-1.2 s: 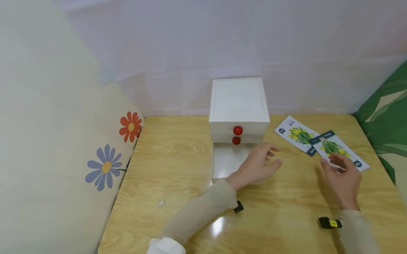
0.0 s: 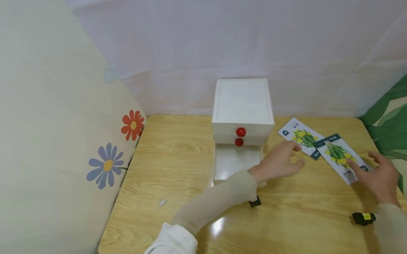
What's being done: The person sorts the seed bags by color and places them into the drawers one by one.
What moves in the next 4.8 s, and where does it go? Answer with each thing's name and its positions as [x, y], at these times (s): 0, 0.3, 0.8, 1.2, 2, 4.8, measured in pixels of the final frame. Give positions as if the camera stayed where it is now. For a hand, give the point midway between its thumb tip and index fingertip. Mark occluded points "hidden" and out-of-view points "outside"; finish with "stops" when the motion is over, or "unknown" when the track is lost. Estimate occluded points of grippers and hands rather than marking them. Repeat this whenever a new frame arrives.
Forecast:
seed packet with yellow flower picture: [342, 158] [342, 158] [345, 158] [348, 159] [357, 170] [332, 176]
left hand: [308, 156] [313, 160] [314, 162] [319, 160] [318, 161] [307, 164]
right hand: [369, 159] [372, 163] [373, 166] [382, 169] [400, 175] [365, 184]

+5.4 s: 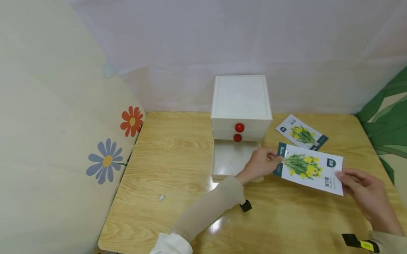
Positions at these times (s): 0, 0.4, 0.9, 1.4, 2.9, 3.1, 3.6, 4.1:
seed packet with yellow flower picture: [308, 169] [297, 167] [287, 166] [276, 165] [257, 163] [255, 162] [248, 161] [242, 161]
left hand: [286, 161] [275, 162] [265, 161] [256, 159] [238, 160] [236, 160] [229, 159] [222, 159]
right hand: [341, 174] [327, 171] [315, 168] [305, 166] [284, 164] [282, 164] [275, 163] [270, 162]

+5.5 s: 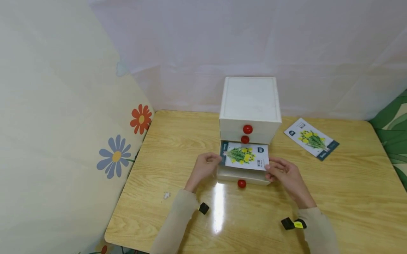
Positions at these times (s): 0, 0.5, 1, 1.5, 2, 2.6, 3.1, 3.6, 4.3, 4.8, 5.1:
seed packet with yellow flower picture: [244, 156] [245, 152] [245, 148] [246, 148] [245, 148] [244, 152] stops
left hand: [223, 159] [224, 156] [224, 153] [225, 151] [224, 151] [225, 153] [228, 153] [237, 154] [262, 157] [277, 164] [285, 163]
right hand: [270, 163] [271, 160] [269, 158] [269, 157] [268, 156] [269, 156] [273, 154] [288, 150] [305, 146] [315, 145] [319, 144]

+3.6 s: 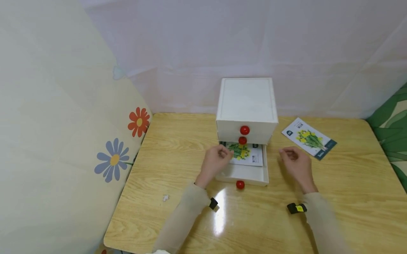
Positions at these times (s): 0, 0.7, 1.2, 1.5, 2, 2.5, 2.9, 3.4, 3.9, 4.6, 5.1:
seed packet with yellow flower picture: [308, 138] [308, 138] [308, 138] [308, 138] [308, 138] [310, 138] [311, 138] [313, 139] [321, 147] [329, 165] [328, 168]
left hand: [235, 155] [260, 158] [274, 164] [283, 163] [293, 159] [296, 158] [299, 158] [301, 156] [303, 144] [308, 152] [304, 157]
right hand: [286, 150] [303, 146] [312, 144] [317, 143] [327, 140] [336, 142] [338, 141] [343, 144] [355, 152] [365, 166] [367, 170]

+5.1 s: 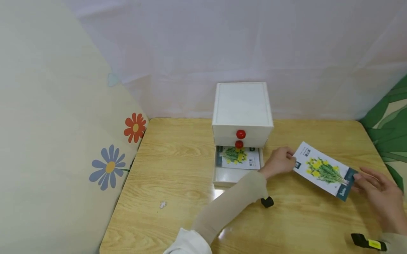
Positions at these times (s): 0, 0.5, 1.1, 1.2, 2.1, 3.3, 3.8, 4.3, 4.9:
seed packet with yellow flower picture: [324, 171] [321, 173] [317, 175] [315, 175] [296, 174] [271, 172] [260, 170] [251, 171] [243, 169]
left hand: [300, 159] [298, 162] [293, 164] [291, 165] [271, 168] [248, 169] [238, 168] [229, 167] [222, 167]
right hand: [362, 171] [354, 183] [350, 183] [349, 182] [327, 175] [300, 172] [289, 171] [278, 180] [270, 182]

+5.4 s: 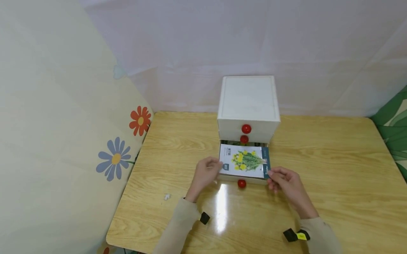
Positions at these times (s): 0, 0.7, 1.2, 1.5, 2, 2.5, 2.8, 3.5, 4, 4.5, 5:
left hand: [224, 164] [223, 163] [222, 161] [222, 161] [223, 161] [222, 166] [222, 167] [217, 148] [214, 129] [221, 113] [224, 113]
right hand: [271, 174] [269, 169] [268, 167] [269, 166] [268, 166] [270, 170] [272, 172] [265, 183] [255, 189] [246, 189] [246, 187]

